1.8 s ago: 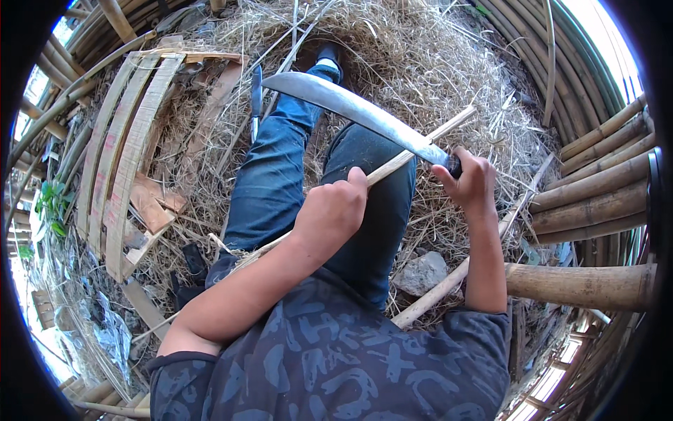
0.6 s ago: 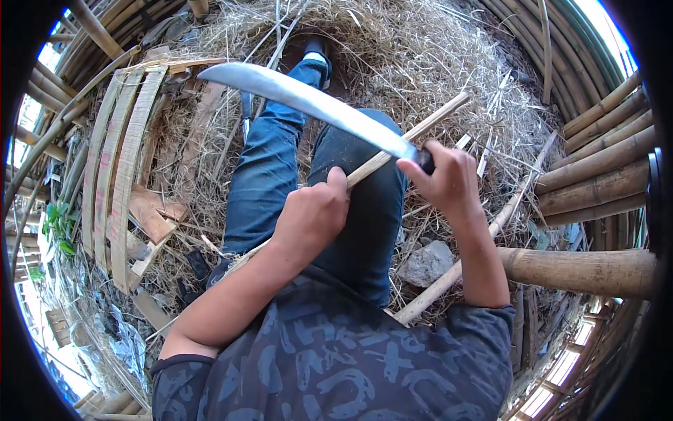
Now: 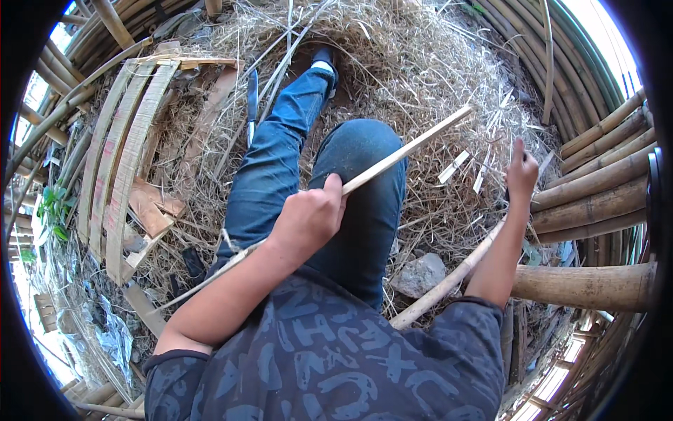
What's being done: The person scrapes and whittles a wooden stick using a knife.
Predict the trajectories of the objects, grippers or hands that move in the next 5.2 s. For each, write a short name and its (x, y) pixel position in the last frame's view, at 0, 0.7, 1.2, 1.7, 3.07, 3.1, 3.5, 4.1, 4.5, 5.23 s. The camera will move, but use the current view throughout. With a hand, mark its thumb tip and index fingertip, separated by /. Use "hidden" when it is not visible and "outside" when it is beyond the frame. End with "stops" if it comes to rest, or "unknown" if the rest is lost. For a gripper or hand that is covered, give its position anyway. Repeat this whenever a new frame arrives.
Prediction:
machete with black handle: (523, 142) (336, 110) (326, 135) (489, 155) (324, 100) (314, 113) (329, 130) (449, 101) (326, 124) (303, 116)
thin wooden stick: (352, 184) (356, 189) (356, 184) (351, 194) (346, 183) (345, 183) (347, 183) (342, 192) (345, 186) (315, 171)
left hand: (342, 193)/(329, 194) (349, 197)/(335, 201) (347, 194)/(335, 198) (343, 202)/(331, 207) (346, 195)/(329, 212) (345, 193)/(328, 211) (339, 190)/(322, 207) (335, 201)/(322, 213) (335, 195)/(322, 205) (311, 181)/(295, 190)
right hand: (511, 139)/(505, 162) (397, 181)/(424, 184) (399, 179)/(432, 172) (483, 168)/(473, 183) (417, 165)/(435, 179) (402, 169)/(426, 178) (399, 167)/(435, 169) (460, 162)/(458, 181) (399, 172)/(432, 172) (369, 159)/(405, 164)

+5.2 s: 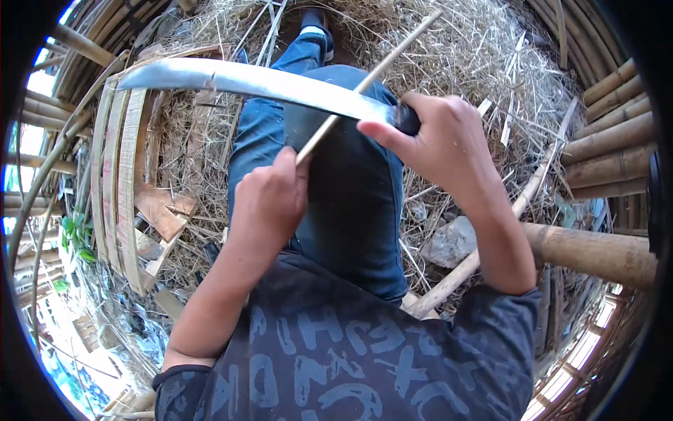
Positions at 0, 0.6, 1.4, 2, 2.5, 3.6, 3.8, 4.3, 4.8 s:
machete with black handle: (279, 85) (372, 24) (365, 21) (302, 56) (466, 22) (507, 63) (466, 64) (446, 35) (387, 34)
thin wooden stick: (309, 146) (292, 118) (303, 121) (319, 129) (325, 134) (329, 141) (330, 130) (363, 131) (363, 131)
left hand: (305, 159)/(290, 172) (286, 132)/(273, 146) (301, 135)/(286, 150) (315, 141)/(303, 156) (318, 149)/(306, 161) (324, 153)/(310, 171) (324, 139)/(299, 170) (353, 140)/(306, 181) (366, 133)/(324, 180)
right hand: (367, 123)/(419, 124) (440, 76)/(472, 93) (431, 74)/(457, 91) (380, 114)/(427, 124) (484, 70)/(497, 106) (497, 119)/(490, 139) (452, 132)/(443, 150) (420, 152)/(427, 161) (419, 138)/(424, 154)

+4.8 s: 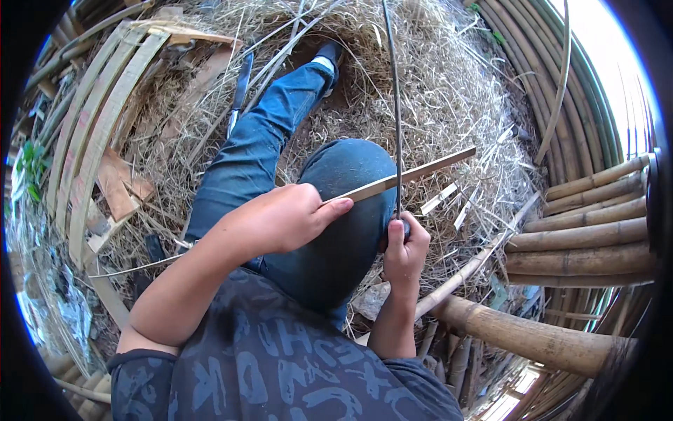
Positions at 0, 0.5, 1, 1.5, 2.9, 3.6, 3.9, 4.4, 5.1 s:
machete with black handle: (397, 111) (339, 111) (352, 133) (351, 116) (427, 116) (444, 167) (490, 182) (323, 127) (503, 193)
thin wooden stick: (345, 198) (349, 210) (352, 209) (348, 217) (350, 211) (342, 211) (340, 203) (341, 194) (340, 200)
left hand: (348, 201)/(295, 229) (350, 217)/(323, 233) (346, 218)/(325, 226) (343, 224)/(321, 229) (350, 224)/(321, 227) (340, 221)/(314, 224) (335, 213)/(312, 231) (331, 202)/(301, 223) (331, 209)/(307, 239)
right hand: (390, 216)/(388, 227) (374, 213)/(397, 214) (428, 205)/(455, 217) (400, 218)/(425, 226) (448, 206)/(470, 220) (442, 199)/(428, 219) (456, 223)/(417, 220) (385, 202)/(416, 206) (491, 223)/(473, 231)

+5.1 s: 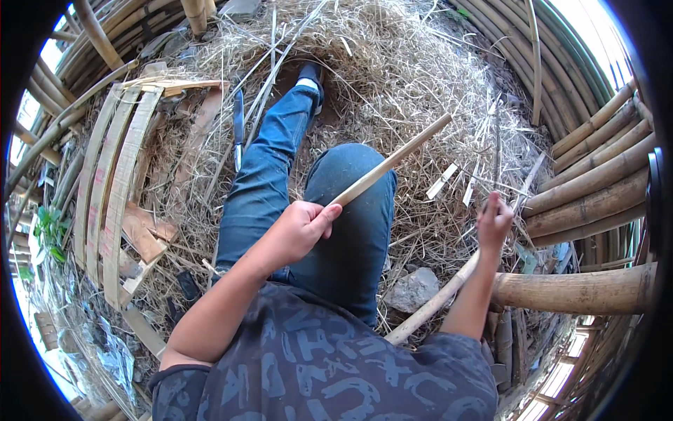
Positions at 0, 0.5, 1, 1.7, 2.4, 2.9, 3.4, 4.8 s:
machete with black handle: (497, 158) (327, 125) (506, 146) (295, 124) (291, 154) (314, 159) (350, 171) (340, 165)
thin wooden stick: (345, 197) (343, 198) (339, 200) (331, 204) (325, 212) (328, 213) (332, 215) (334, 214)
left hand: (338, 206)/(323, 237) (340, 208)/(318, 231) (333, 207)/(320, 228) (325, 219)/(311, 239) (317, 225)/(308, 227) (322, 225)/(312, 227) stops
right hand: (492, 189)/(480, 202) (387, 187)/(416, 192) (503, 171)/(493, 189) (363, 206)/(379, 207) (358, 203)/(395, 199) (381, 205)/(416, 198) (413, 217)/(445, 209) (406, 210)/(441, 202)

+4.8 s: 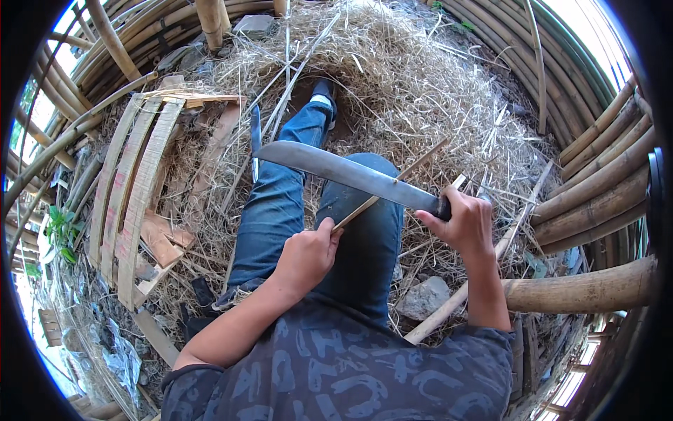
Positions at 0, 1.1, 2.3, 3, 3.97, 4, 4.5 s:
machete with black handle: (352, 175) (336, 157) (333, 170) (489, 144) (345, 117) (346, 117) (352, 119)
thin wooden stick: (347, 220) (344, 228) (338, 225) (335, 229) (341, 213) stops
left hand: (339, 232)/(328, 233) (336, 235)/(329, 241) (335, 234)/(327, 239) (332, 238)/(323, 250) (331, 222)/(316, 247) stops
right hand: (414, 214)/(447, 207) (415, 215)/(435, 205) (429, 197)/(437, 189) (462, 209)/(462, 216) (387, 211)/(395, 210) stops

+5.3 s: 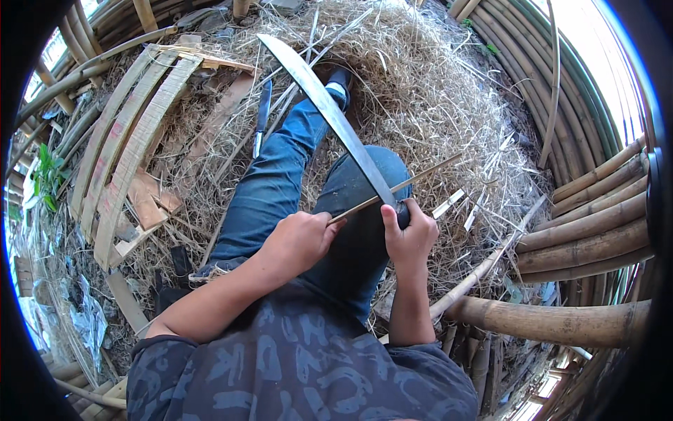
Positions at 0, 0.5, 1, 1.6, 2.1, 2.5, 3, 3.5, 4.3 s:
machete with black handle: (339, 123) (325, 137) (335, 132) (318, 154) (307, 162) (302, 169) (344, 145) (322, 155) (355, 142)
thin wooden stick: (345, 214) (352, 199) (320, 222) (342, 220) (326, 228) (316, 237) (286, 241) (340, 225) (240, 258)
left hand: (338, 224)/(327, 229) (347, 210)/(334, 219) (314, 229)/(301, 243) (342, 226)/(330, 238) (326, 234)/(313, 248) (313, 242)/(302, 256) (278, 250)/(268, 272) (337, 233)/(319, 252) (230, 273)/(219, 292)
right hand: (377, 206)/(400, 204) (371, 214)/(400, 207) (378, 206)/(405, 202) (375, 217)/(406, 211) (367, 221)/(403, 214) (364, 225)/(401, 216) (384, 216)/(413, 208) (375, 216)/(406, 211) (391, 211)/(416, 204)

